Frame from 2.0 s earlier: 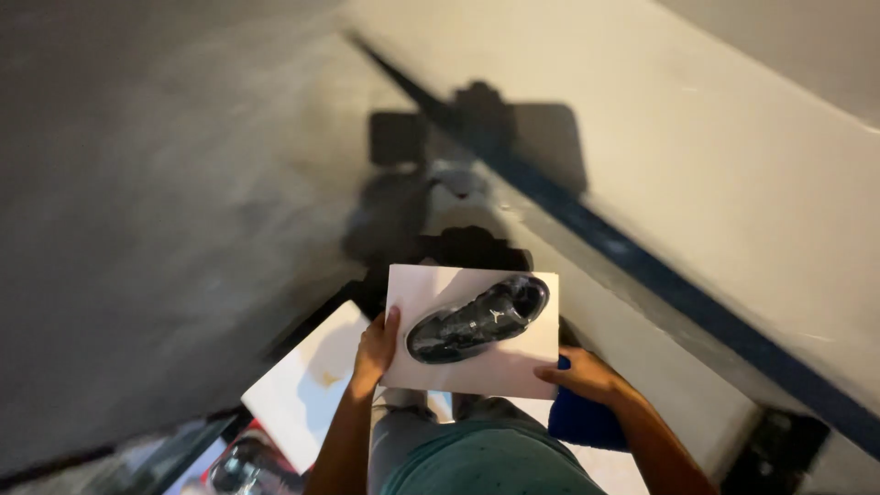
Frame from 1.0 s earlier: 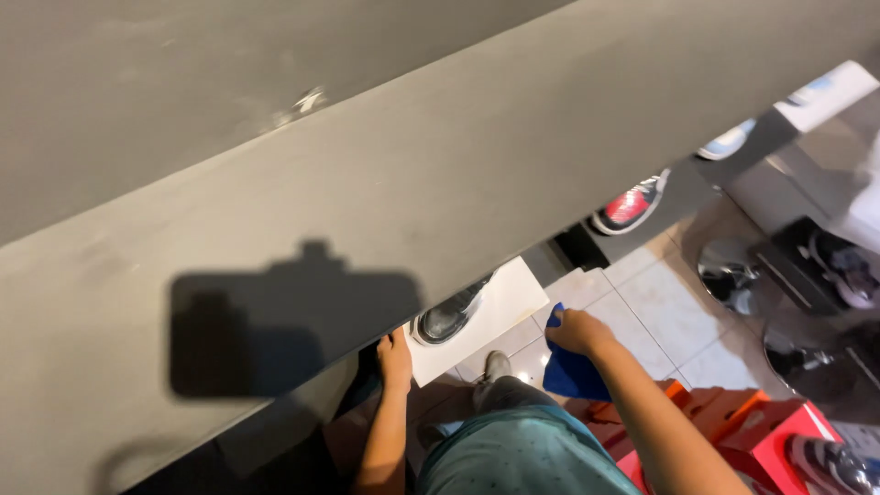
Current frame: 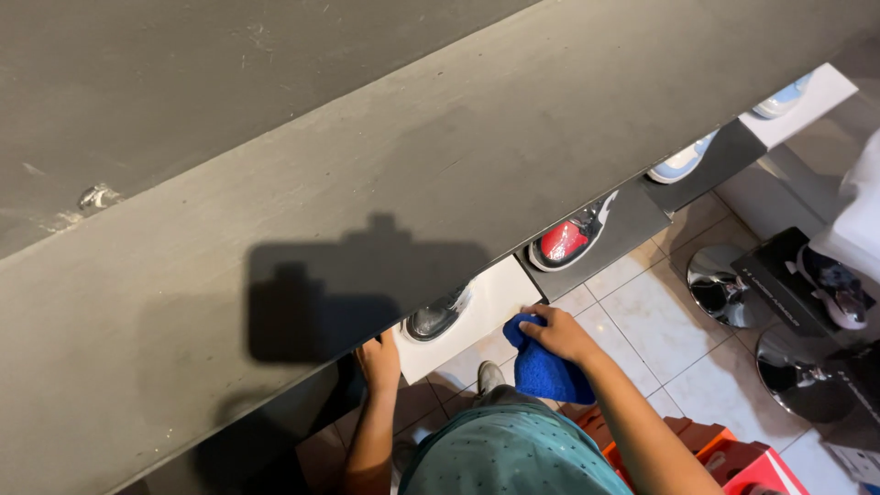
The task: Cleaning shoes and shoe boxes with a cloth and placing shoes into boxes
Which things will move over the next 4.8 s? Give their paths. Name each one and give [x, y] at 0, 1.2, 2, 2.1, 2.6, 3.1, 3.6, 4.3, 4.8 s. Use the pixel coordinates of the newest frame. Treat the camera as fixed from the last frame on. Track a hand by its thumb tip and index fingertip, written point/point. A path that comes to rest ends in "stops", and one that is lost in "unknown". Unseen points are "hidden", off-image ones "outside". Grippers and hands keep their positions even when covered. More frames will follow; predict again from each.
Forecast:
white shoe box: [465, 316] [419, 351] stops
black sneaker: [437, 313] [417, 308] [475, 260] [475, 260] hidden hidden hidden hidden hidden
blue cloth: [547, 366] [520, 315] [396, 372] [386, 392] outside outside outside outside outside
left hand: [387, 316]/[368, 310] [420, 324]/[405, 297] [389, 392]/[359, 403] [391, 420]/[365, 433] outside outside outside outside outside
right hand: [520, 323]/[521, 311] [486, 279]/[451, 253] [384, 447]/[322, 436] [387, 448]/[339, 433] outside outside outside outside outside

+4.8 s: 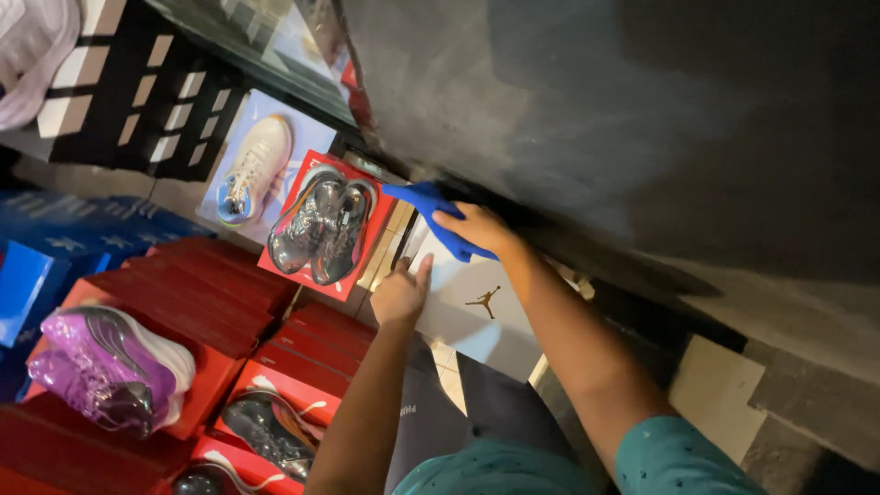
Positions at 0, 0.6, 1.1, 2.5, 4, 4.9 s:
blue cloth: [447, 220] [445, 228] [493, 234] [497, 278] [413, 360] [399, 275]
white shoe box with gold Jordan logo: [481, 298] [475, 309] [489, 299] [471, 272] [488, 281] [513, 301]
left hand: [432, 260]/[412, 266] [426, 266]/[404, 274] [427, 266]/[414, 274] [411, 253]/[407, 261] [432, 257]/[411, 263] [428, 295]/[416, 275]
right hand: [438, 220]/[446, 216] [434, 246]/[442, 216] [480, 262]/[496, 242] [472, 320]/[491, 276] [416, 331]/[398, 334] [528, 336]/[599, 310]

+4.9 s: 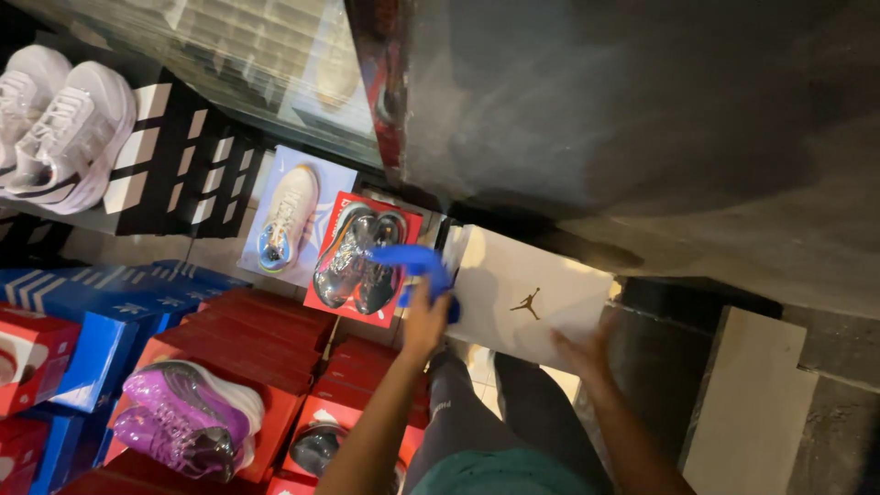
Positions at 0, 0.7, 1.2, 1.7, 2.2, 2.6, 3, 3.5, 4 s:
blue cloth: [419, 272] [452, 261] [439, 313] [532, 344] [462, 273] [541, 247] [486, 227] [475, 228] [462, 231]
white shoe box with gold Jordan logo: [527, 300] [530, 295] [533, 284] [513, 273] [510, 290] [498, 281] [504, 284] [500, 281] [508, 266]
left hand: [448, 293]/[436, 273] [468, 259]/[454, 250] [448, 305]/[433, 301] [505, 318]/[513, 330] [480, 275]/[479, 272] [596, 292]/[580, 273] [568, 249]/[527, 244] [545, 256]/[499, 247] [533, 242]/[493, 252]
right hand: [546, 334]/[615, 309] [545, 337]/[611, 302] [549, 325]/[616, 294] [542, 319]/[593, 291] [624, 293]/[609, 259] [580, 295]/[586, 282] [583, 305]/[589, 289] [585, 304]/[579, 282] [594, 301]/[587, 285]

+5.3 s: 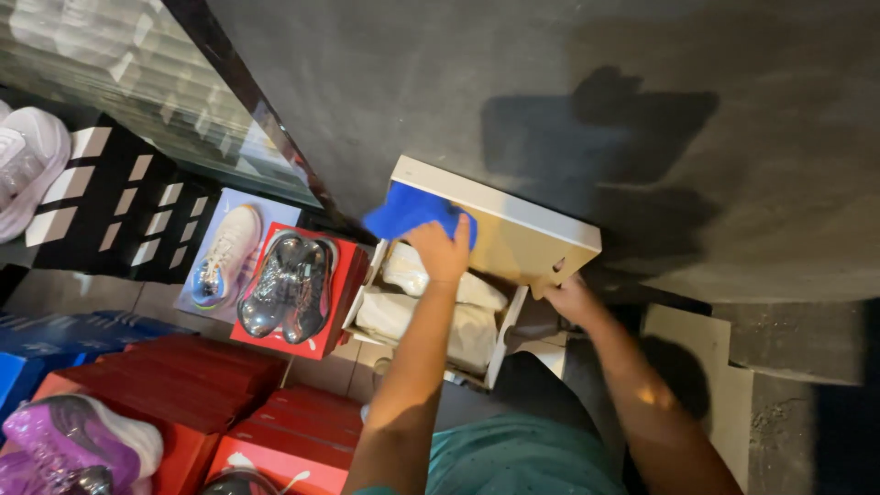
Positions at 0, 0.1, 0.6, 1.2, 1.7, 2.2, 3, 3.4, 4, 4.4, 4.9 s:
blue cloth: [417, 214] [439, 220] [419, 264] [431, 259] [423, 269] [397, 306] [513, 252] [507, 210] [507, 263] [610, 295] [600, 268]
white shoe box with gold Jordan logo: [465, 278] [469, 272] [497, 275] [505, 274] [497, 279] [509, 272] [548, 301] stops
white and light blue sneaker in plastic wrap: [433, 279] [433, 279] [475, 275] [480, 282] [472, 286] [533, 334] [536, 217] [580, 268] [632, 299] [605, 248] [613, 348]
left hand: [472, 216]/[442, 229] [488, 235]/[469, 242] [416, 244]/[391, 205] [437, 242]/[418, 199] [435, 245]/[423, 212] [415, 279]/[415, 243] [541, 305]/[541, 272] [533, 275]/[523, 231] [542, 333]/[527, 312] [596, 356]/[615, 316] [588, 248]/[609, 202]
right hand: [544, 285]/[540, 266] [541, 288]/[544, 276] [503, 289]/[508, 271] [489, 292]/[504, 269] [487, 305]/[490, 281] [592, 330]/[570, 304] [564, 261]/[535, 257] [578, 308]/[560, 269] [629, 278]/[567, 246] [631, 260]/[571, 238] [651, 274]/[590, 240]

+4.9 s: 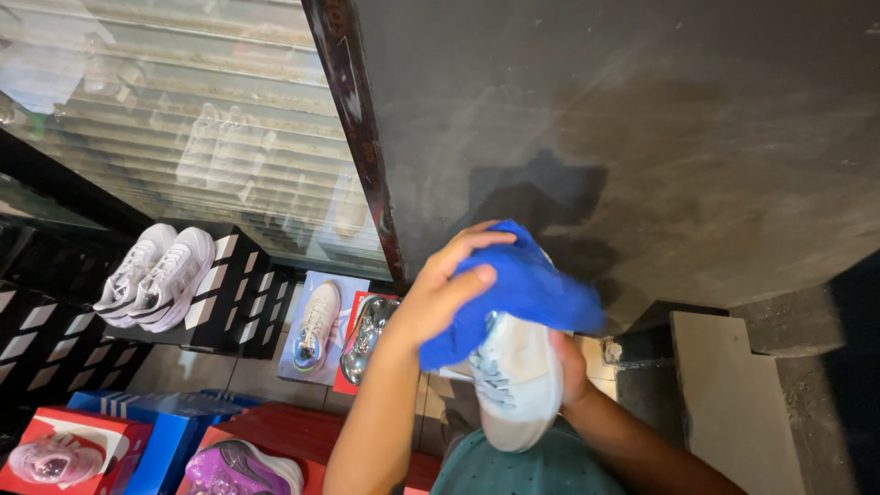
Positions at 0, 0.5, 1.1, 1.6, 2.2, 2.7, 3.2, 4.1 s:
blue cloth: [509, 289] [544, 333] [505, 280] [547, 251] [568, 339] [518, 300] [473, 295] [505, 291]
white and light blue sneaker in plastic wrap: [518, 351] [563, 260] [521, 303] [550, 326] [617, 259] [573, 257] [541, 348] [499, 333]
left hand: [493, 274]/[506, 236] [535, 375]/[513, 307] [543, 306]/[531, 253] [509, 257]/[524, 225] [578, 372]/[569, 309] [540, 319]/[524, 283] [484, 297]/[485, 281] [544, 333]/[548, 281]
right hand: [579, 292]/[525, 273] [604, 276]/[549, 251] [597, 289]/[546, 257] [607, 308]/[556, 266] [675, 269]/[630, 216] [603, 299]/[573, 283] [562, 315]/[548, 271] [521, 320]/[487, 313]

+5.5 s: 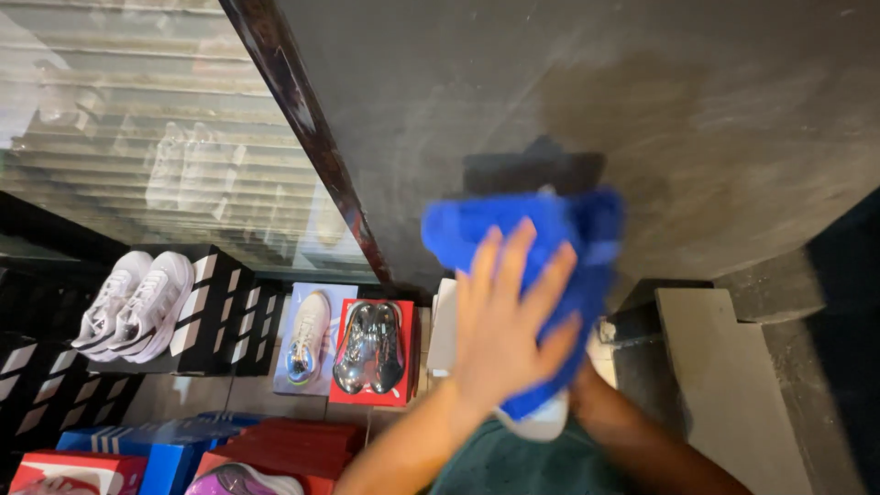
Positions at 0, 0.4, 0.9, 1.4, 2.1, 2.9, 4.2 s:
blue cloth: [536, 275] [476, 262] [508, 349] [487, 362] [479, 363] [526, 372] [471, 436]
white and light blue sneaker in plastic wrap: [539, 323] [525, 323] [553, 270] [530, 315] [520, 332] [574, 291] [488, 353]
left hand: [574, 319]/[566, 257] [459, 265]/[468, 253] [540, 365]/[516, 336] [515, 380]/[508, 354] [513, 385]/[502, 362] [544, 383]/[526, 356] [451, 378]/[445, 369]
right hand: [518, 343]/[505, 313] [534, 348]/[538, 300] [566, 311]/[579, 268] [577, 325]/[560, 271] [560, 330]/[516, 327] [611, 337]/[567, 286] [521, 358]/[513, 351]

